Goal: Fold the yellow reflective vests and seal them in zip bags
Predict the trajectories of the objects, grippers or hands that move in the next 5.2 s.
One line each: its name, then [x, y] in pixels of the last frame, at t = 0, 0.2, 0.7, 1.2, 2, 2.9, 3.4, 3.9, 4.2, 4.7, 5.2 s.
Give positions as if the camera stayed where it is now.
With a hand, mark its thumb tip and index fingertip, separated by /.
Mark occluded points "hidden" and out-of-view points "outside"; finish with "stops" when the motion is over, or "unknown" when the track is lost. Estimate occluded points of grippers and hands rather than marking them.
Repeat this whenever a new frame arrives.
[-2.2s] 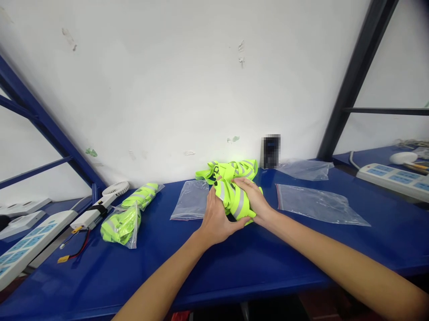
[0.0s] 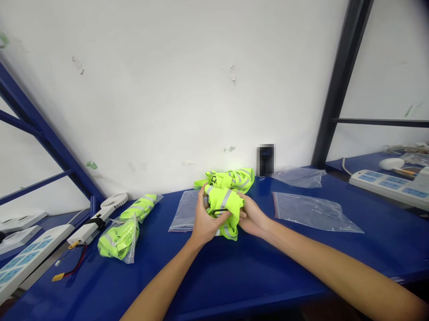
yellow reflective vest: [224, 209] [225, 214] [224, 217] [231, 212] [222, 211] [217, 210] [211, 234] [220, 210] [222, 209] [232, 194] [229, 199]
clear zip bag: [185, 211] [185, 211] [185, 211] [185, 211] [185, 211] [185, 211] [185, 211] [185, 211] [185, 211] [187, 208] [192, 218]
left hand: [229, 211]/[208, 185] [228, 215]/[208, 194] [210, 201]/[205, 192] [238, 217]/[230, 198] [225, 216]/[212, 195] [212, 199]/[207, 202] [197, 196]/[201, 203] unknown
right hand: [233, 192]/[232, 196] [236, 189]/[228, 200] [223, 206]/[221, 186] [240, 183]/[238, 177] [227, 200]/[226, 214] [216, 233]/[217, 190] [220, 250]/[203, 228] [223, 220]/[218, 195] [227, 214]/[222, 190] [234, 197]/[232, 178] [231, 203]/[227, 184]

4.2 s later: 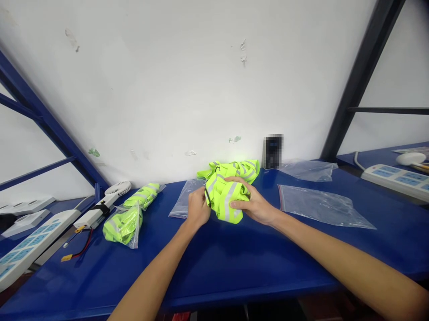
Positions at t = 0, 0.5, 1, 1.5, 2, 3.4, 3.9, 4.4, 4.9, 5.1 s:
yellow reflective vest: [226, 199] [237, 185] [234, 189] [231, 195] [229, 205] [229, 204] [228, 205] [231, 199] stops
clear zip bag: [184, 199] [189, 197] [195, 206] [196, 204] [188, 204] [195, 193] [199, 191] [204, 188] stops
left hand: [213, 193]/[215, 197] [195, 207]/[194, 208] [217, 205]/[212, 216] [210, 193]/[216, 200] [209, 192]/[211, 201] [214, 197]/[217, 197] [219, 208]/[220, 188] [211, 200]/[204, 209] [214, 206]/[212, 213] [215, 205]/[213, 213]
right hand: [231, 204]/[226, 180] [239, 188]/[237, 168] [235, 193]/[231, 174] [236, 198]/[231, 180] [235, 212]/[223, 194] [230, 205]/[225, 192] [232, 203]/[228, 190] [235, 197]/[232, 186] stops

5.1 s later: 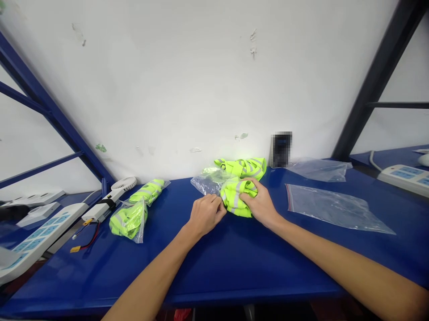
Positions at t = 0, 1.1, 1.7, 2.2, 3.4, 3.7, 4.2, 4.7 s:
yellow reflective vest: [239, 196] [235, 204] [234, 199] [234, 200] [235, 200] [235, 198] [230, 197] [227, 202]
clear zip bag: [209, 185] [210, 188] [210, 189] [210, 189] [215, 185] [216, 182] [218, 188] [220, 193]
left hand: [220, 204]/[218, 211] [225, 215]/[217, 217] [226, 211]/[221, 218] [225, 204]/[219, 209] [230, 211]/[225, 211] [224, 207]/[223, 209] [222, 209]/[221, 207] [219, 206]/[222, 195]
right hand: [242, 195]/[241, 184] [234, 208]/[232, 202] [238, 197]/[234, 180] [232, 209]/[231, 199] [235, 203]/[229, 186] [236, 216]/[226, 194] [227, 208]/[226, 188] [232, 207]/[227, 190]

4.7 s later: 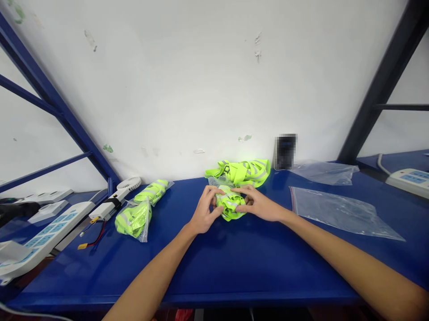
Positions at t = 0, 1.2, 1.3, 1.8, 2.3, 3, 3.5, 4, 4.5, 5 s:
yellow reflective vest: [230, 203] [231, 201] [229, 200] [225, 203] [222, 203] [217, 216] [211, 219] [212, 225] stops
clear zip bag: [223, 194] [231, 203] [229, 202] [226, 207] [225, 209] [220, 216] [215, 218] [215, 223] stops
left hand: [223, 206]/[226, 196] [223, 202]/[233, 194] [224, 206]/[237, 197] [229, 215]/[238, 201] [226, 200]/[230, 193] [219, 207]/[232, 196] [225, 185]/[224, 184] [230, 191]/[229, 198] stops
right hand: [235, 208]/[230, 191] [237, 197]/[234, 194] [238, 198]/[237, 195] [235, 214]/[240, 205] [233, 208]/[241, 209] [240, 190]/[235, 193] [237, 201]/[238, 202] [233, 202]/[233, 204] stops

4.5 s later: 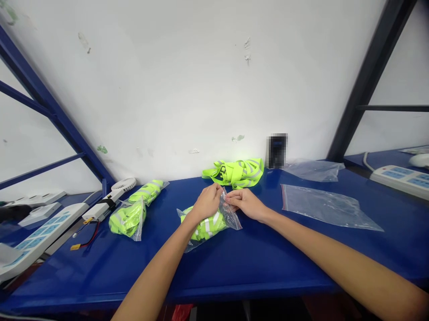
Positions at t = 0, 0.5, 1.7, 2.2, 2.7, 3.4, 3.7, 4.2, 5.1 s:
yellow reflective vest: [204, 224] [204, 224] [206, 224] [205, 224] [206, 224] [207, 224] [207, 224] [207, 227] [224, 242]
clear zip bag: [208, 222] [207, 222] [209, 222] [208, 222] [209, 222] [210, 222] [211, 222] [209, 226] [226, 241]
left hand: [222, 188]/[222, 195] [221, 189]/[221, 194] [220, 191]/[220, 198] [219, 189]/[219, 195] [218, 189]/[218, 196] [222, 191]/[221, 197] [222, 191]/[223, 197] [224, 195]/[218, 199] [221, 208]/[222, 207]
right hand: [223, 200]/[224, 203] [221, 199]/[224, 204] [222, 198]/[223, 201] [223, 200]/[224, 205] [223, 200]/[224, 206] [226, 200]/[226, 203] [226, 199]/[228, 203] [225, 200]/[227, 206] [227, 209]/[229, 212]

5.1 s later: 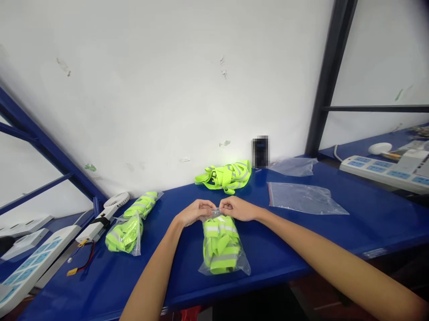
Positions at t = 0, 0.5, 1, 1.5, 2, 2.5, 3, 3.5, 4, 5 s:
yellow reflective vest: [221, 244] [224, 252] [228, 253] [227, 245] [218, 229] [172, 217] [165, 201] stops
clear zip bag: [223, 243] [225, 251] [229, 253] [228, 244] [218, 228] [171, 217] [165, 201] stops
clear zip bag: [304, 198] [304, 198] [304, 198] [304, 198] [304, 198] [304, 198] [278, 200] [269, 205] [281, 219] [191, 193]
left hand: [215, 212]/[216, 211] [221, 219]/[218, 224] [224, 218]/[217, 226] [222, 211]/[213, 222] [203, 184]/[206, 185] [181, 241]/[195, 233] [203, 221]/[205, 218] [222, 210]/[224, 210] [229, 217]/[230, 206] [195, 196]/[194, 199]
right hand: [221, 213]/[223, 216] [221, 217]/[223, 221] [221, 217]/[223, 223] [220, 214]/[223, 220] [220, 200]/[217, 203] [253, 196]/[247, 192] [251, 206]/[253, 203] [247, 209]/[246, 212] [255, 231]/[245, 226] [231, 186]/[223, 174]

